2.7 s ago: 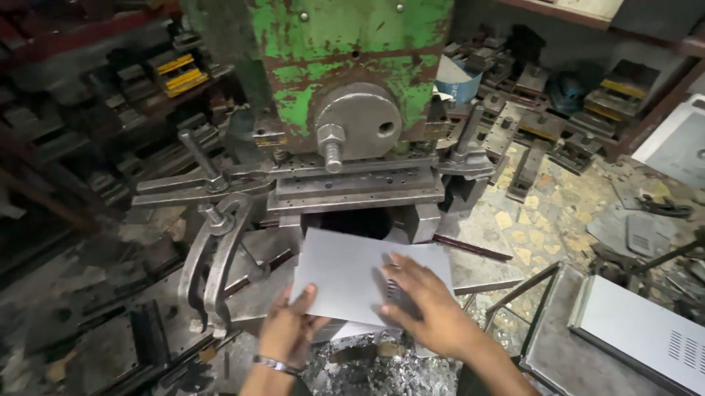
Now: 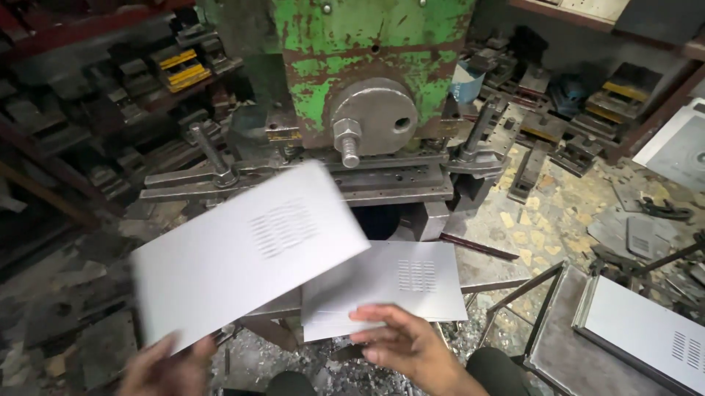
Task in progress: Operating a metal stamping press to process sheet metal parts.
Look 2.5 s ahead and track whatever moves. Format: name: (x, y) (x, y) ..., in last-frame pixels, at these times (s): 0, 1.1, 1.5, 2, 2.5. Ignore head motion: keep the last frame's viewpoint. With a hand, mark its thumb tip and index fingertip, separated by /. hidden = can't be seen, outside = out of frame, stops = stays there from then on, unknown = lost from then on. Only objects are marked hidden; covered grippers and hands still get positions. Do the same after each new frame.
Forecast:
vented grey metal sheet: (248, 253) (380, 202) (348, 204) stops
left hand: (190, 365)/(203, 340) (332, 215)/(336, 231) (298, 216)/(301, 232) (294, 215)/(302, 228) (295, 214)/(301, 224)
right hand: (369, 352)/(357, 309) (415, 218)/(410, 216) (378, 216)/(376, 216) stops

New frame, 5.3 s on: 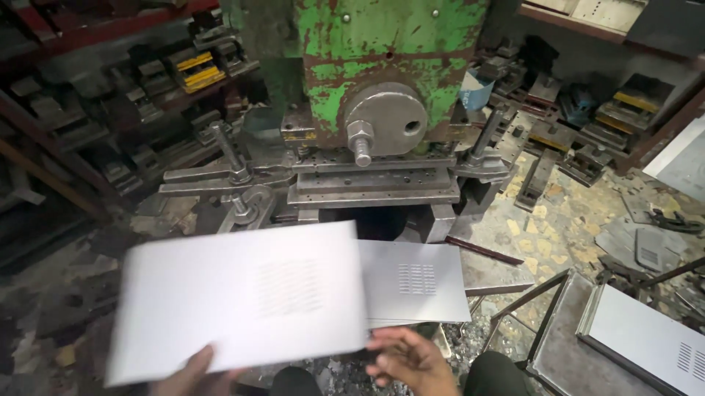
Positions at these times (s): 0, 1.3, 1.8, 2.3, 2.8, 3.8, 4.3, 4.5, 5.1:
vented grey metal sheet: (391, 283) (391, 283) (391, 283) (391, 283) (391, 283) (391, 283) (373, 306) (360, 320) hidden
vented grey metal sheet: (242, 299) (352, 202) (352, 201) (350, 201) (351, 200) (385, 284) (404, 276) (403, 287) (364, 294)
left hand: (247, 330)/(233, 299) (318, 212)/(318, 213) (317, 210)/(318, 212) (316, 210)/(320, 216) (317, 209)/(319, 213) (313, 322)/(287, 320) (301, 301)/(299, 311) (288, 321)/(293, 325) (306, 316)/(308, 307)
right hand: (387, 349)/(381, 334) (387, 214)/(385, 217) (387, 212)/(386, 217) (387, 213)/(387, 217) (388, 213)/(385, 215) (384, 329)/(368, 300) (425, 312)/(409, 286) (408, 327)/(394, 299) (384, 287)/(410, 260)

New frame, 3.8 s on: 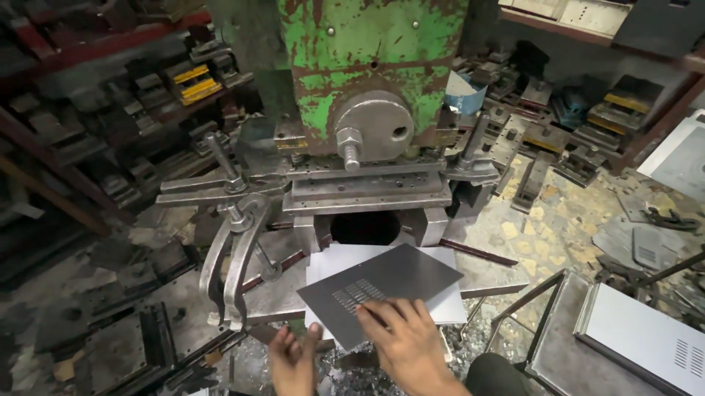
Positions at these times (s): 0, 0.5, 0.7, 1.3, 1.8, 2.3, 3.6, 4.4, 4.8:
vented grey metal sheet: (358, 270) (366, 312) (352, 323) hidden hidden hidden hidden hidden hidden
vented grey metal sheet: (380, 291) (398, 282) (397, 294) (361, 302) (384, 264) (388, 271) (387, 277) (387, 285) (389, 291)
left hand: (312, 331)/(286, 330) (300, 310)/(298, 320) (287, 331)/(293, 335) (303, 326)/(305, 316) (326, 282)/(323, 272) (327, 279)/(304, 256) (317, 280)/(309, 271) (315, 282)/(306, 264) (317, 291)/(308, 272)
right hand: (380, 336)/(363, 307) (420, 318)/(403, 292) (403, 334)/(389, 306) (379, 295)/(404, 267) (439, 254)/(445, 232) (435, 260)/(450, 227) (449, 266)/(454, 261) (447, 276)/(461, 242) (449, 277)/(461, 245)

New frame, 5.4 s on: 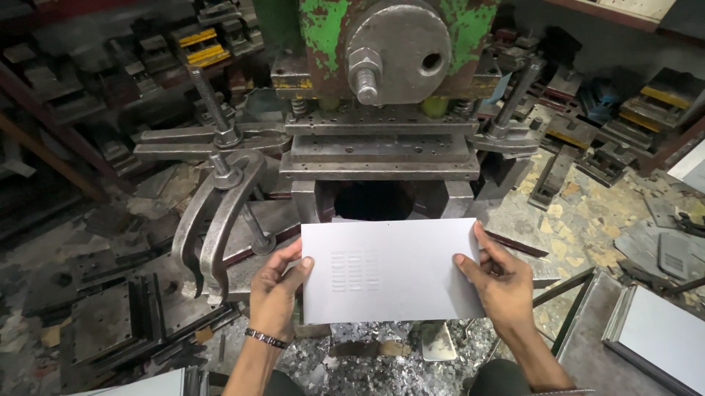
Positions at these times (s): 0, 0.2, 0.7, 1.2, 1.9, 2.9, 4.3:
vented grey metal sheet: (392, 271) (390, 271) (389, 272) (389, 270) (391, 269) (391, 269) (332, 249)
left hand: (310, 261)/(305, 241) (308, 261)/(303, 241) (307, 259)/(303, 240) (308, 259)/(304, 241) (312, 256)/(305, 236) (312, 256)/(308, 238) (282, 265)/(277, 245)
right hand: (458, 261)/(476, 228) (456, 262)/(473, 229) (458, 263)/(473, 230) (458, 263)/(474, 230) (459, 263)/(474, 230) (461, 264)/(474, 231) (414, 255)/(389, 233)

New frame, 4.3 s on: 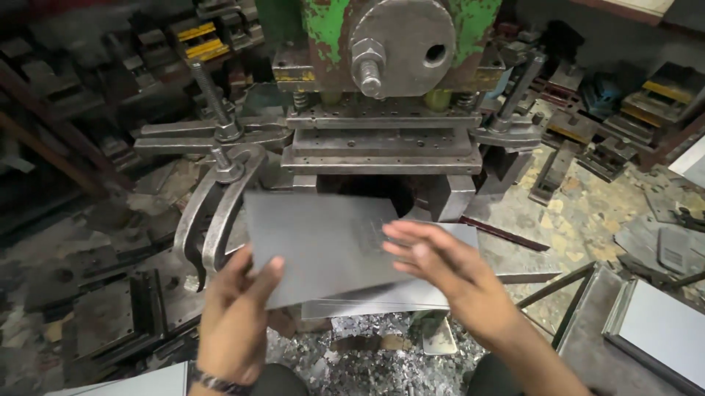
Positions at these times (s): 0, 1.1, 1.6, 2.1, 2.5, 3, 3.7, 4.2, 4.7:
vented grey metal sheet: (331, 246) (384, 268) stops
vented grey metal sheet: hidden (125, 391) (248, 291) (337, 218) (393, 173) (376, 161) (355, 161) stops
right hand: (413, 252)/(388, 229) (427, 320)/(415, 307) (407, 345)/(398, 333) (378, 366)/(376, 325) (431, 192)/(426, 190) (407, 173)/(407, 168) (384, 169)/(385, 169) stops

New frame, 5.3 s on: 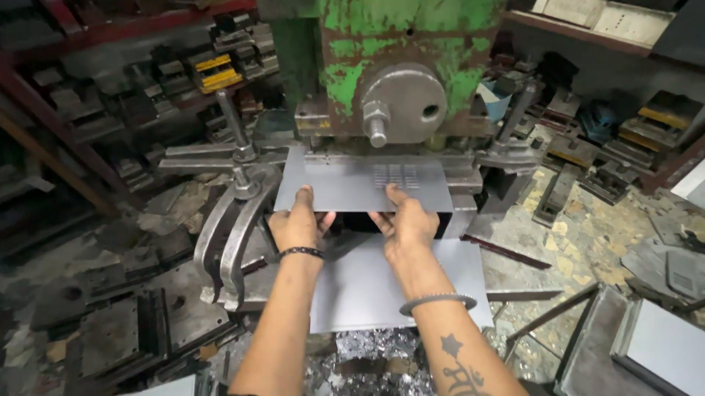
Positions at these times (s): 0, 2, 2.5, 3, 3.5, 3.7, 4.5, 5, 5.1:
vented grey metal sheet: (363, 181) (399, 281) stops
vented grey metal sheet: hidden hidden (367, 274) (385, 206) (397, 185) (392, 188) (367, 187) stops

